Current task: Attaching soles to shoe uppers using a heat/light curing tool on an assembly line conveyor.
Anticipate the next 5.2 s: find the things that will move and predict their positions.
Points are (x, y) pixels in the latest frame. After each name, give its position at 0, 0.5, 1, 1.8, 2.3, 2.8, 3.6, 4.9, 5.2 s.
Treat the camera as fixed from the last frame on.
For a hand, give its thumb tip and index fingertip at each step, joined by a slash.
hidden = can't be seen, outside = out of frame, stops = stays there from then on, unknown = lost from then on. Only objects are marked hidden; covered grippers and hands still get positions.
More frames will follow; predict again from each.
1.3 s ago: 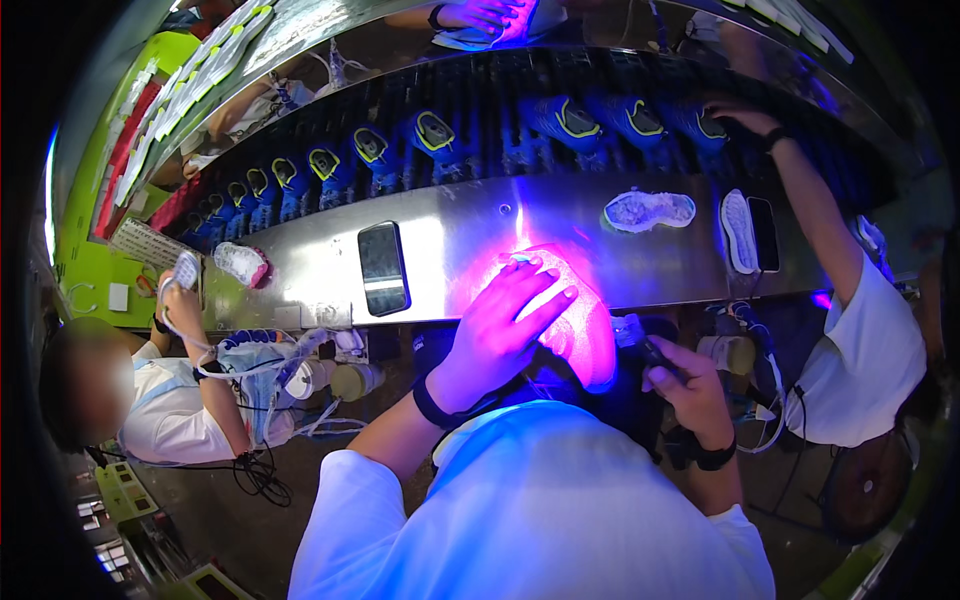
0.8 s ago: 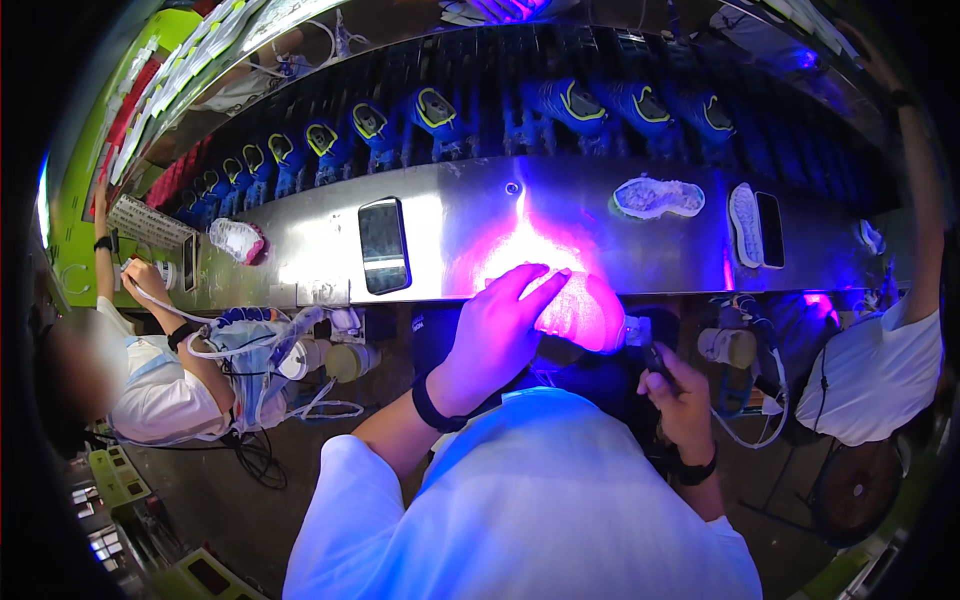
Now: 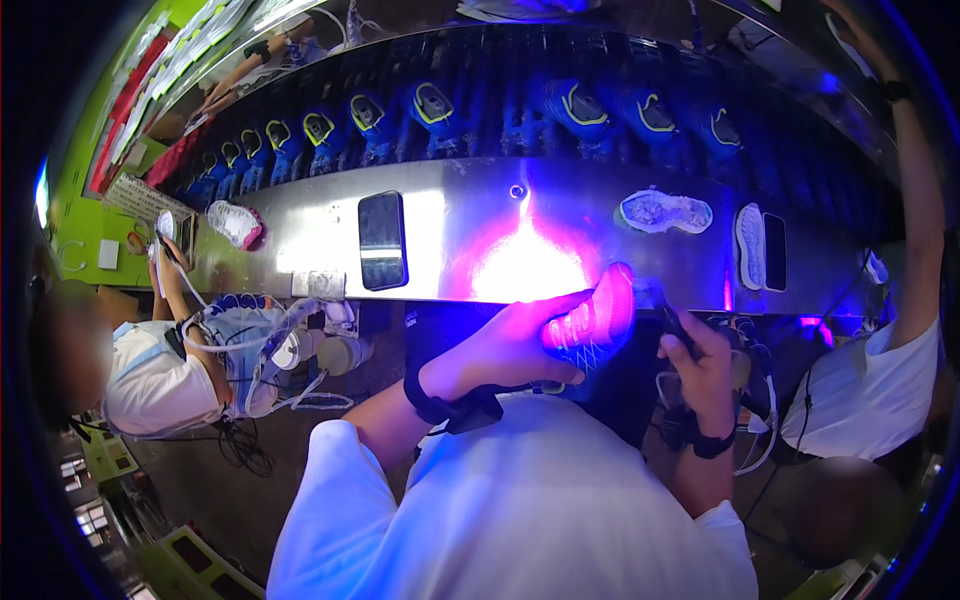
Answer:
blue shoe upper with lime collar: (588, 322) (580, 342) (596, 311) (583, 329) (569, 324) (525, 148) (464, 114) stops
blue shoe upper with lime collar: (654, 120) (654, 120) (654, 120) (654, 120) (654, 120) (654, 120) (622, 124) (608, 314) (636, 306)
black-handled brush tool: (667, 318) (648, 337) (658, 350) (670, 329) (650, 351) (661, 310) (711, 328) (661, 347) (672, 312)
left hand: (572, 381)/(596, 299) (588, 377)/(579, 315) (604, 325)/(566, 280) (553, 292)/(577, 310) (534, 299)/(593, 344) (530, 129)/(499, 126) (616, 97)/(606, 93) (591, 332)/(621, 323) (616, 331)/(643, 319)
right hand: (664, 340)/(667, 305) (647, 365)/(645, 327) (664, 373)/(662, 335) (686, 359)/(677, 317) (651, 367)/(649, 331) (659, 342)/(664, 310) (700, 354)/(707, 331) (664, 368)/(659, 331) (673, 341)/(669, 304)

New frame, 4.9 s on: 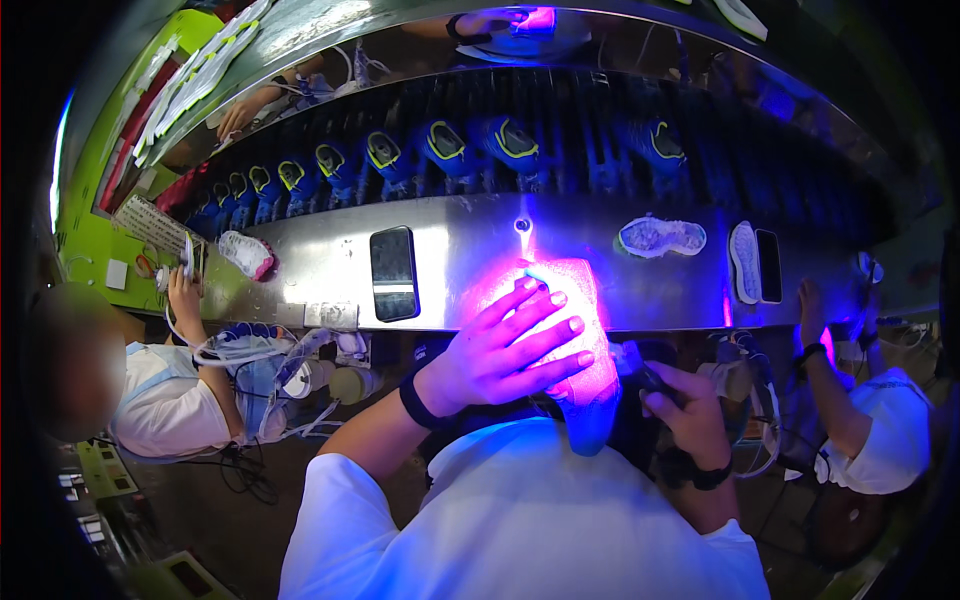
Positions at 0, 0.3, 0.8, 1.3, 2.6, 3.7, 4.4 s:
blue shoe upper with lime collar: (573, 348) (602, 339) (599, 334) (586, 334) (613, 341) (613, 313) (613, 323)
black-handled brush tool: (642, 374) (654, 337) (662, 370) (651, 394) (672, 327) (683, 368) (683, 324)
left hand: (562, 365)/(589, 355) (589, 362)/(614, 349) (564, 339)/(605, 319) (543, 345)/(582, 304) (611, 390)/(605, 330) (618, 311)/(599, 291) (580, 305)/(611, 327)
right hand: (646, 395)/(640, 357) (655, 367)/(651, 329) (661, 394)/(656, 362) (642, 420)/(639, 387) (671, 352)/(668, 318) (684, 393)/(682, 363) (689, 345)/(683, 311)

